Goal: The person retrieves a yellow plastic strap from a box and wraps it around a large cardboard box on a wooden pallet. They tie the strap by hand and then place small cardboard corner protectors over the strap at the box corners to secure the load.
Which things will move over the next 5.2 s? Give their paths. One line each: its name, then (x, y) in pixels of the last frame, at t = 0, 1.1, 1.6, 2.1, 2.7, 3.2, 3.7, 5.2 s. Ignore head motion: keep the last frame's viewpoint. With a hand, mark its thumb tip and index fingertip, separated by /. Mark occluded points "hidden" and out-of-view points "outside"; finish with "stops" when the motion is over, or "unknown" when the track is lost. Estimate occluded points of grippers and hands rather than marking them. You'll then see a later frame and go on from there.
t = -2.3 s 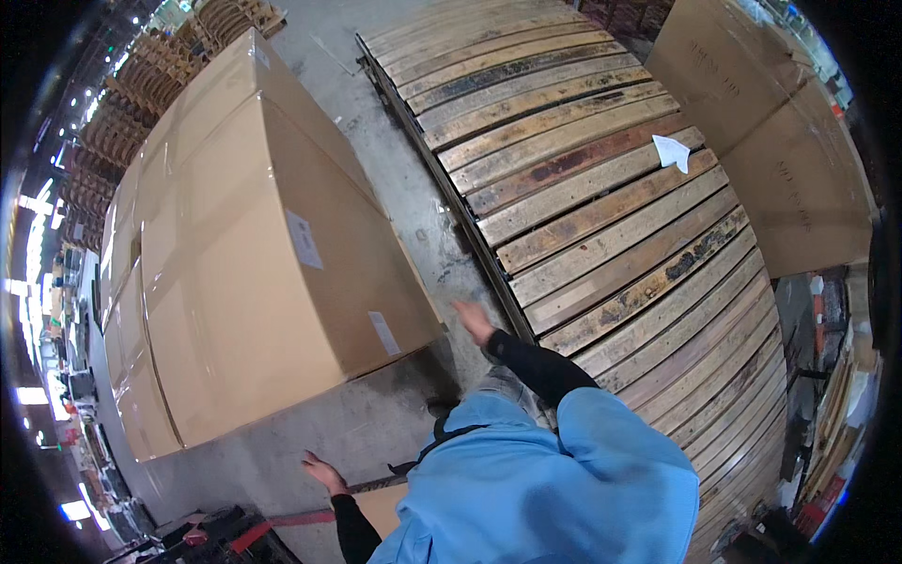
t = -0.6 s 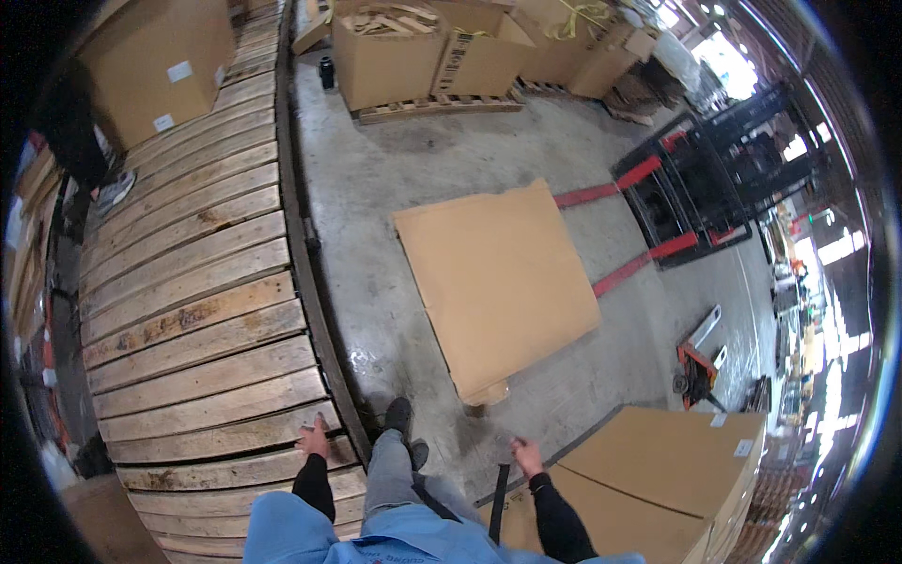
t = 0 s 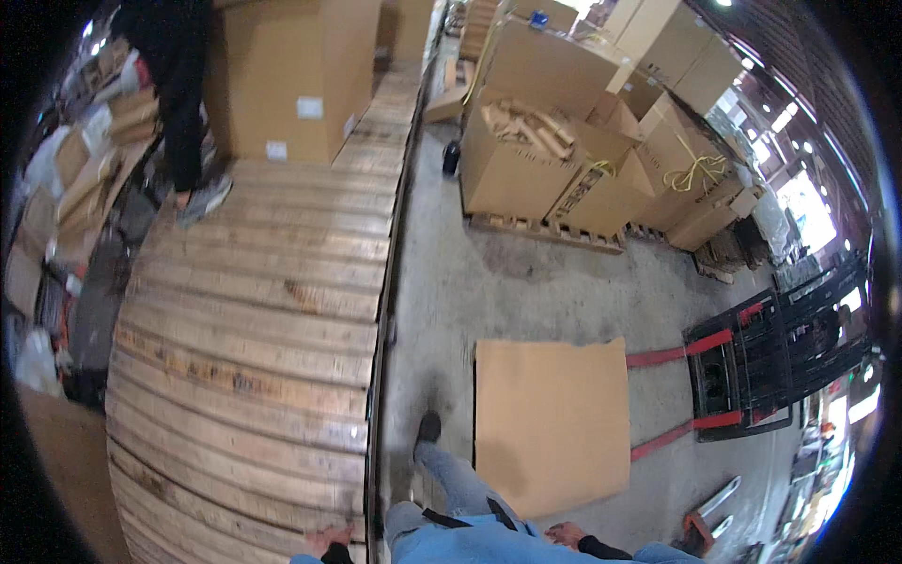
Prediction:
yellow plastic strap: hidden hidden hidden hidden (592, 209) (639, 183) (679, 194) (743, 199)
left hand: (352, 523)/(326, 526) (437, 218)/(419, 216) (566, 173)/(556, 174) (609, 184)/(601, 183) (596, 207)/(589, 209) (641, 184)/(640, 186) (674, 191)/(672, 195) (624, 85)/(622, 85)
right hand: (545, 539)/(544, 533) (578, 332)/(572, 335) (626, 265)/(622, 274) (629, 313)/(620, 313) (656, 242)/(652, 255) (667, 216)/(662, 226) (682, 189)/(677, 196) (803, 165)/(806, 167)

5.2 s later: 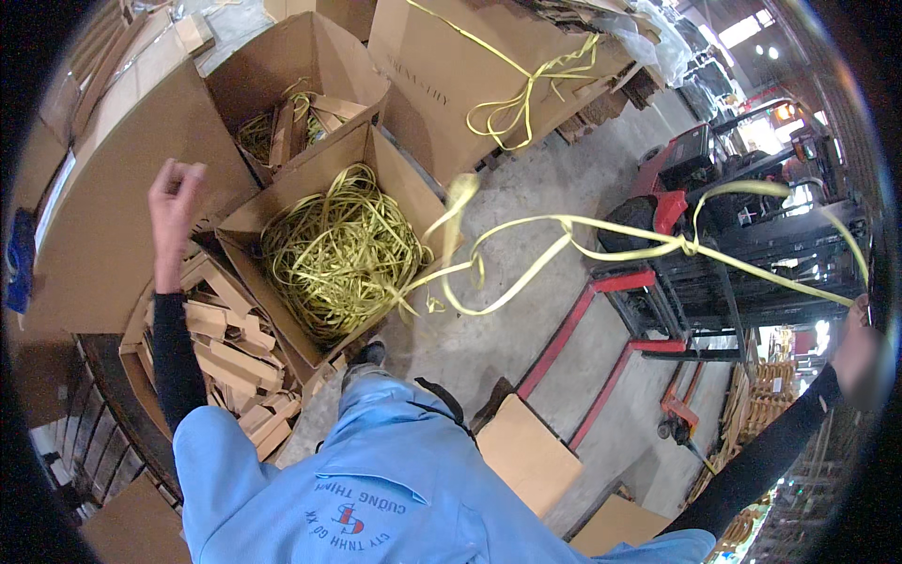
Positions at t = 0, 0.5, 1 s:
yellow plastic strap: (686, 245) (666, 326) (620, 431)
left hand: (201, 169)/(198, 175) (533, 344)/(540, 292) (456, 212)/(455, 203)

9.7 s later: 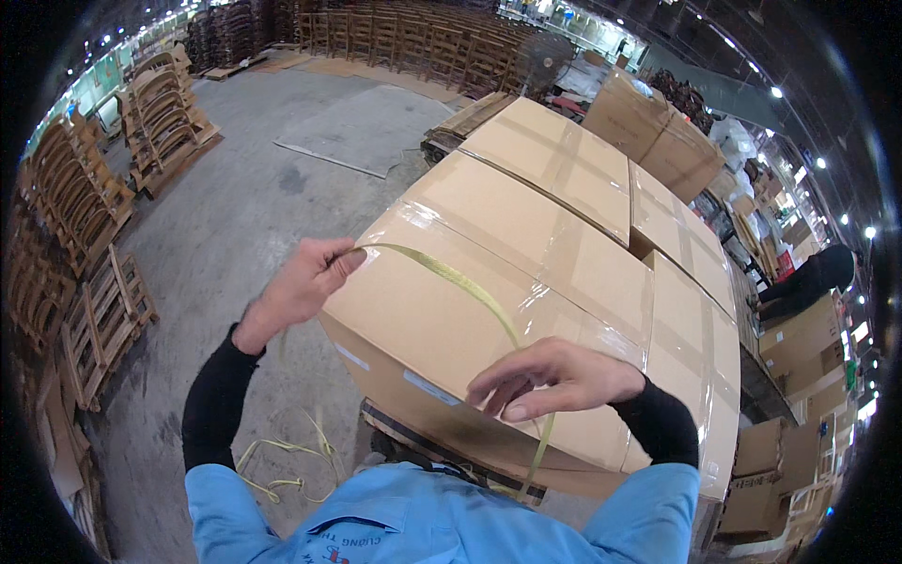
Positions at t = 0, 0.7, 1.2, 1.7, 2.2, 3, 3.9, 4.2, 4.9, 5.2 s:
yellow plastic strap: (454, 275) (444, 154) (448, 169) (511, 193) (613, 380) (585, 430) (563, 442) (598, 420) (671, 393) (753, 333)
left hand: (361, 254)/(360, 267) (408, 166)/(394, 176) (414, 191)/(406, 202) (391, 256)/(389, 264) (349, 345)/(342, 351) (413, 361)/(403, 363) (536, 409)/(529, 405) (543, 411)/(539, 404) (567, 435)/(567, 436) (611, 453)/(611, 455)
right hand: (515, 416)/(477, 378) (492, 171)/(494, 173) (479, 162)/(484, 163) (540, 231)/(544, 223) (657, 487)/(665, 482) (628, 503)/(631, 497) (634, 484)/(633, 476) (663, 476)/(663, 469) (732, 425)/(719, 419) (779, 355)/(775, 352)

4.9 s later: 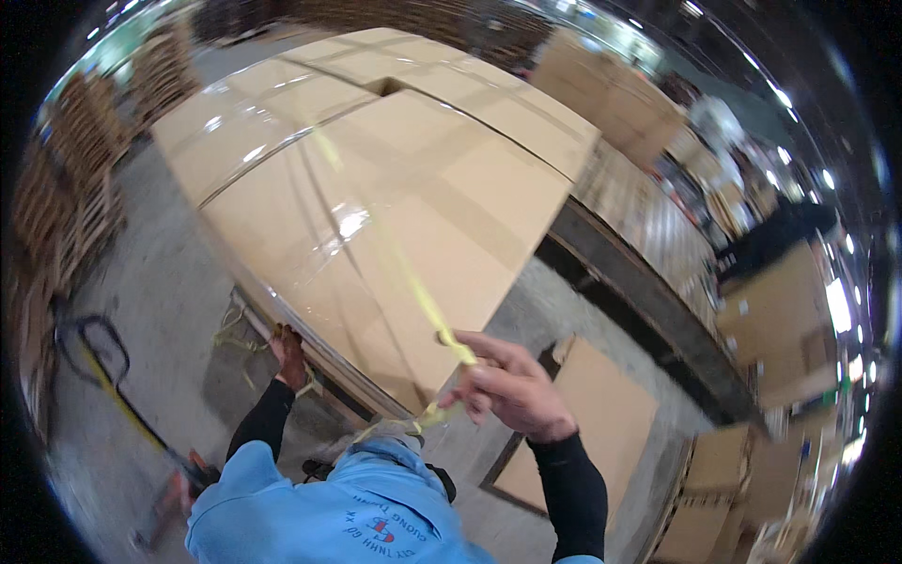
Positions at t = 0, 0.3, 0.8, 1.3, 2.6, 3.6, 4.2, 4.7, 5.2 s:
yellow plastic strap: (416, 289) (586, 155) (634, 142) (604, 118) (567, 131) (536, 125) (517, 114) (516, 126) (528, 126)
left hand: (286, 323)/(288, 326) (293, 351)/(299, 360) (373, 435)/(380, 431) (499, 322)/(499, 320) (593, 178)/(591, 179) (590, 177)/(592, 176) (600, 181)/(595, 181) (611, 183)/(610, 193) (613, 178)/(615, 191)
right hand: (474, 368)/(446, 340) (700, 224)/(671, 199) (678, 162)/(659, 155) (662, 135)/(647, 132) (596, 136)/(596, 142) (451, 52)/(451, 56) (391, 15)/(389, 18) (360, 44)/(361, 50) (360, 43)/(359, 37)

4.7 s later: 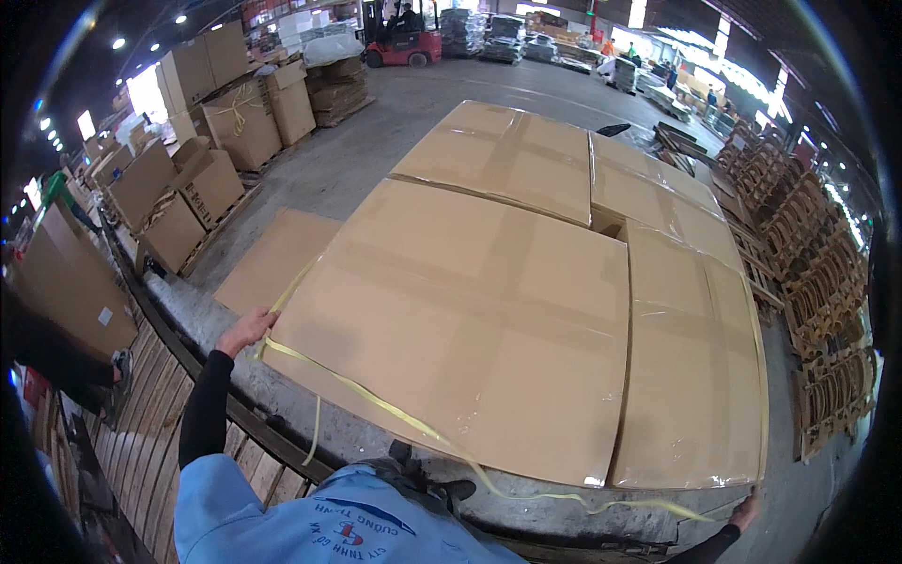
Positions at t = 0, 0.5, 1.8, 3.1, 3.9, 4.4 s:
yellow plastic strap: (437, 440) (414, 430) (281, 402) (239, 202) (320, 421) (251, 389)
left hand: (274, 316)/(274, 324) (271, 314)/(268, 317) (307, 302)/(315, 304) (202, 127)/(210, 143) (316, 366)/(316, 374) (256, 274)/(259, 287)
right hand: (757, 486)/(746, 489) (758, 495)/(767, 498) (616, 528)/(613, 522) (423, 562)/(433, 553) (297, 403)/(298, 407) (233, 377)/(235, 379)

